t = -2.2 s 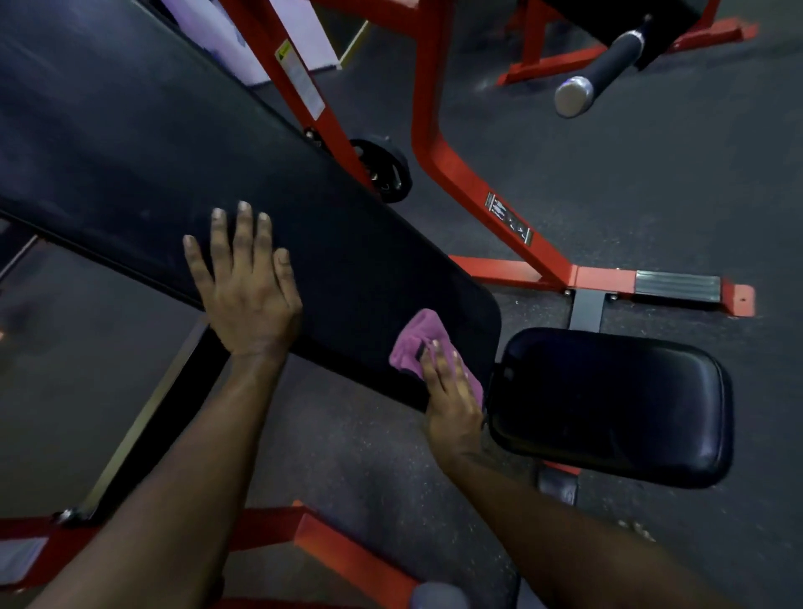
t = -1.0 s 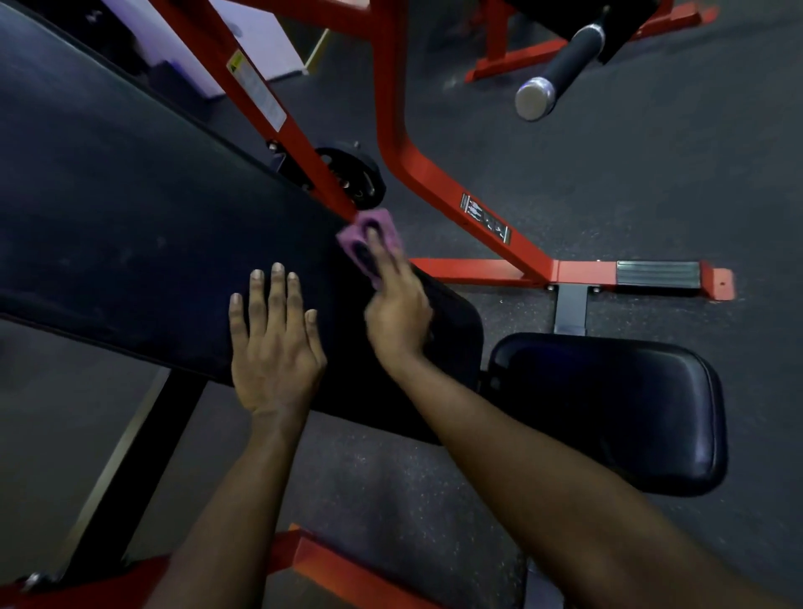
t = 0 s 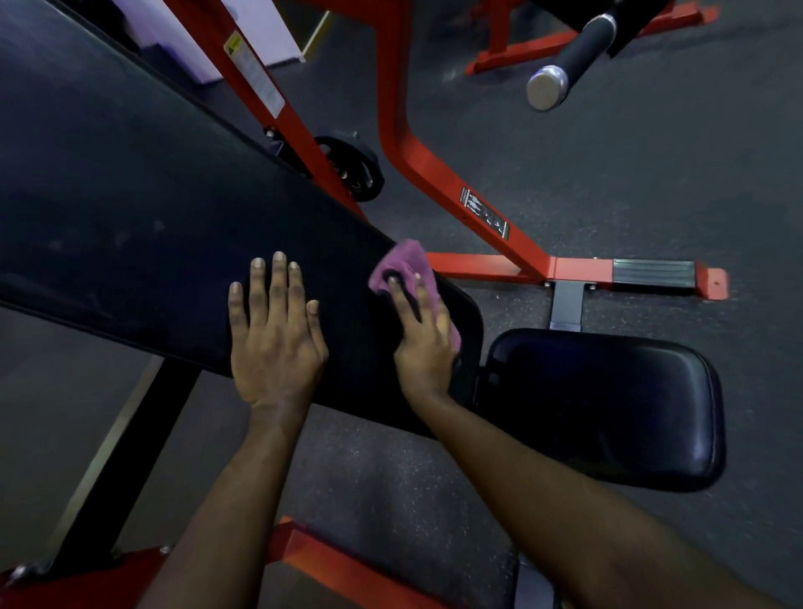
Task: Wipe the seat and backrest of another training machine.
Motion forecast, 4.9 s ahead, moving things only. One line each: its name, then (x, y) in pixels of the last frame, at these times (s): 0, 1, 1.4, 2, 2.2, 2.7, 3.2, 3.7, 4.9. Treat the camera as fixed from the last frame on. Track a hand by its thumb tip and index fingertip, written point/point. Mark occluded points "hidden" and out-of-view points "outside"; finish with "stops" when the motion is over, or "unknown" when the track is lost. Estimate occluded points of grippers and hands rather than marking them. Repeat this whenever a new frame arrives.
pink cleaning cloth: (412, 284) (475, 319) (394, 363) (241, 269) outside outside outside outside outside
left hand: (303, 297)/(279, 261) (306, 299)/(280, 263) (307, 303)/(289, 265) outside outside outside outside outside outside
right hand: (417, 339)/(398, 279) (454, 368)/(467, 311) (394, 430)/(381, 361) (257, 350)/(219, 269) (92, 311)/outside outside outside outside outside

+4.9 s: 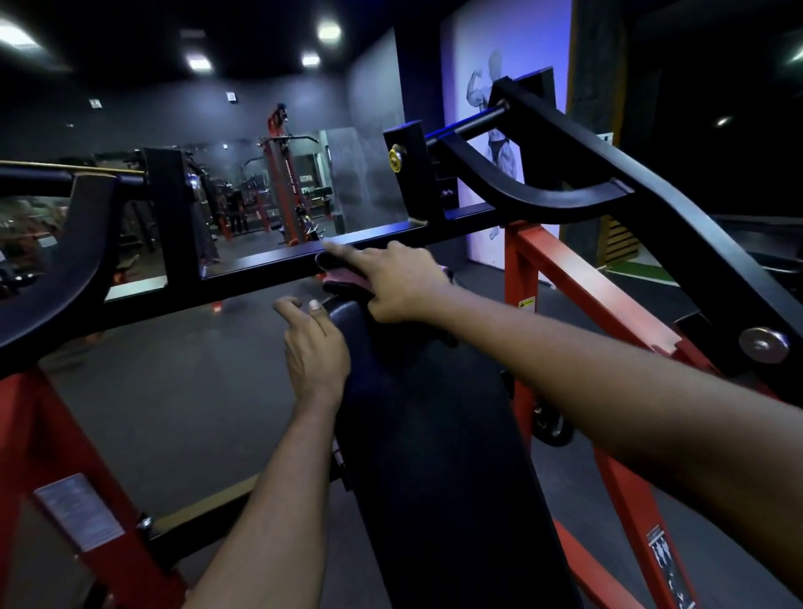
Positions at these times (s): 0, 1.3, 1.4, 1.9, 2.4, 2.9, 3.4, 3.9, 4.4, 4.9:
pink cleaning cloth: (351, 278) (457, 310) (463, 319) (464, 324) (521, 474) (512, 469) (552, 549) outside outside outside
left hand: (309, 302)/(301, 304) (392, 262)/(382, 276) (408, 271)/(394, 279) (407, 272)/(394, 279) (491, 311)/(489, 291) (503, 346)/(478, 348) (532, 429)/(507, 436) (560, 517)/(539, 512) (563, 517)/(540, 513) (578, 575)/(566, 549)
right hand: (365, 294)/(328, 235) (448, 270)/(444, 260) (464, 287)/(464, 273) (456, 272)/(457, 246) (519, 434)/(519, 402) (517, 424)/(518, 397) (553, 495)/(548, 471) outside/(582, 594) outside/(587, 608) outside

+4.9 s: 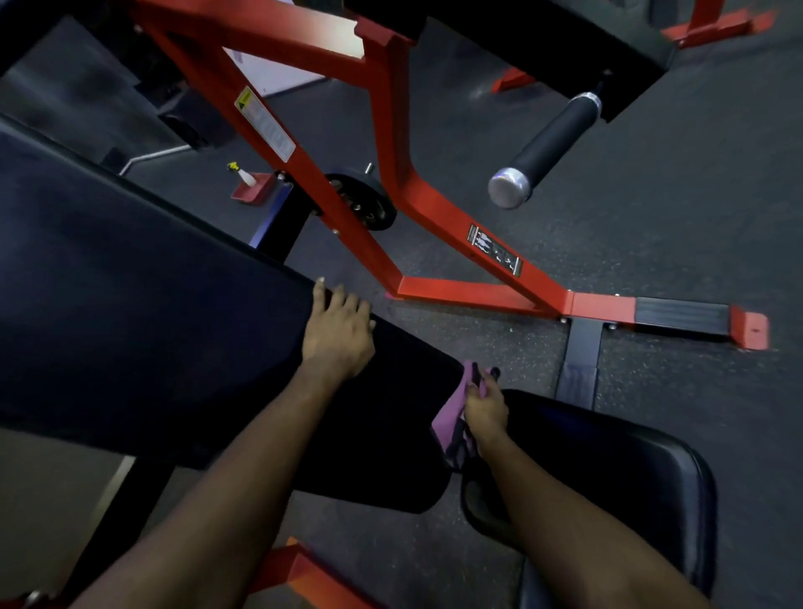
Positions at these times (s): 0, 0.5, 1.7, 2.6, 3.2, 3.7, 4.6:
pink cleaning cloth: (459, 412) (442, 481) outside outside outside outside outside
left hand: (370, 316)/(362, 303) (344, 412)/(338, 375) outside outside outside outside outside
right hand: (471, 384)/(478, 373) (456, 448)/(467, 432) outside outside outside outside outside

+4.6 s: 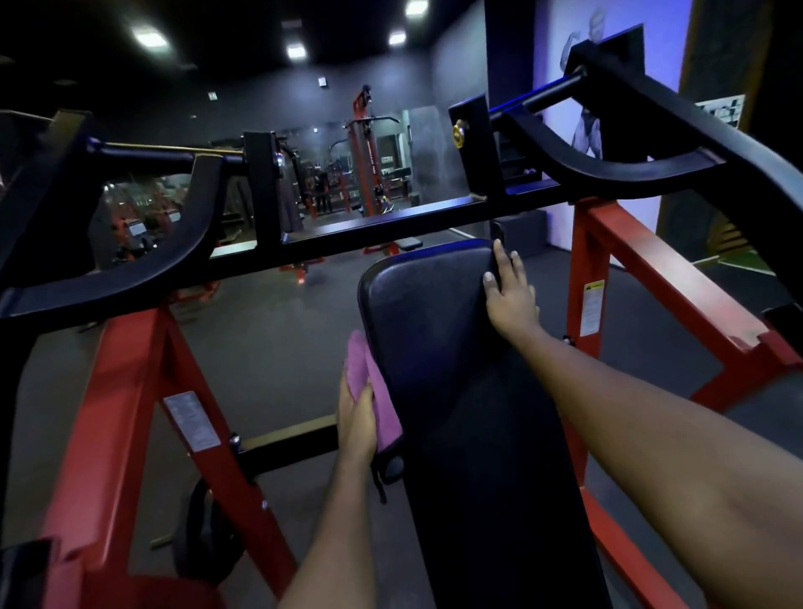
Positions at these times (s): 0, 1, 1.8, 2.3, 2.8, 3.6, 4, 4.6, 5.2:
pink cleaning cloth: (373, 392) (409, 470) outside outside outside (520, 557) (493, 399) (452, 340) (477, 372)
left hand: (372, 378)/(351, 358) (440, 461)/(391, 432) outside unknown
right hand: (490, 274)/(497, 244) (563, 430)/(563, 424) (584, 540)/(580, 519) (597, 597)/(595, 580) outside/(599, 582) (598, 523)/(595, 501) (571, 476)/(569, 453) (577, 470)/(563, 456) (582, 471)/(566, 464)

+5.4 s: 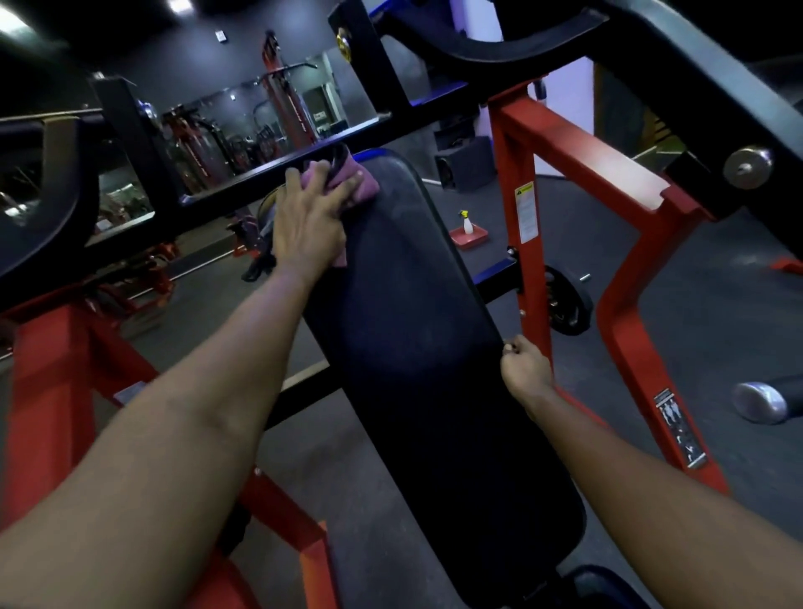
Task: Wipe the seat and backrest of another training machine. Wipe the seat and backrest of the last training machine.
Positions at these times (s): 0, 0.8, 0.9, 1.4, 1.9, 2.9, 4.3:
pink cleaning cloth: (329, 198) (474, 354) (475, 335) (535, 505) (531, 566) (472, 506) hidden
left hand: (325, 219)/(350, 184) (471, 380)/(503, 339) (468, 365)/(496, 328) (538, 540)/(565, 505) (544, 602)/(564, 571) (495, 480)/(366, 357) unknown
right hand: (512, 351)/(504, 358) (560, 444)/(541, 430) (559, 444)/(543, 428) (594, 511)/(576, 492) (597, 526)/(583, 500) (492, 422)/(459, 410) unknown

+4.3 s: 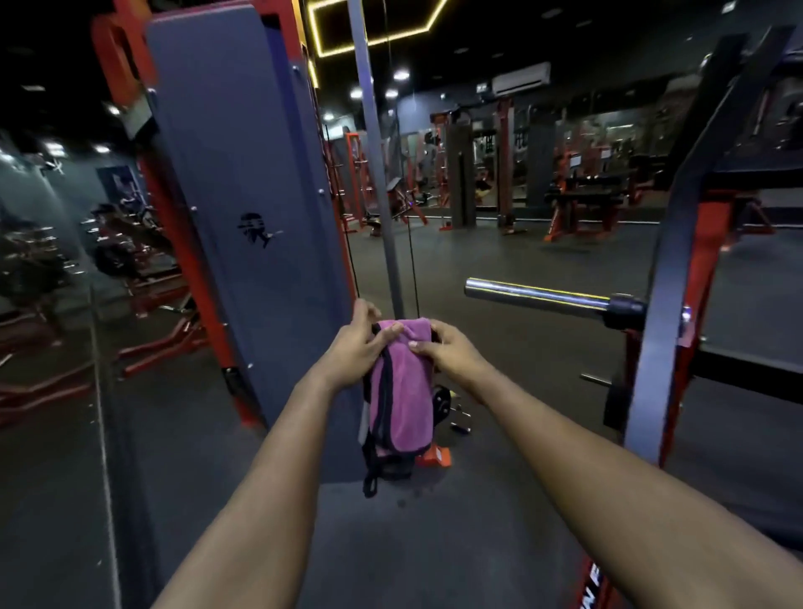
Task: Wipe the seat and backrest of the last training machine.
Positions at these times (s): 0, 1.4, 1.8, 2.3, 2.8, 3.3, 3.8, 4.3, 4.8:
pink cleaning cloth: (400, 389) (451, 241) (485, 228) (484, 220) (457, 208) (424, 208) (382, 217) (361, 214) (351, 223)
left hand: (397, 321)/(380, 320) (454, 215)/(454, 219) (474, 209)/(478, 213) (476, 210)/(473, 210) (456, 190)/(454, 191) (417, 197)/(416, 194) (368, 215)/(366, 217) (353, 196)/(351, 201) (323, 206)/(322, 212)
right hand: (409, 345)/(404, 330) (452, 223)/(462, 222) (497, 211)/(497, 210) (493, 208)/(495, 207) (456, 202)/(456, 205) (423, 198)/(419, 204) (386, 206)/(384, 204) (362, 210)/(358, 207) (335, 210)/(334, 213)

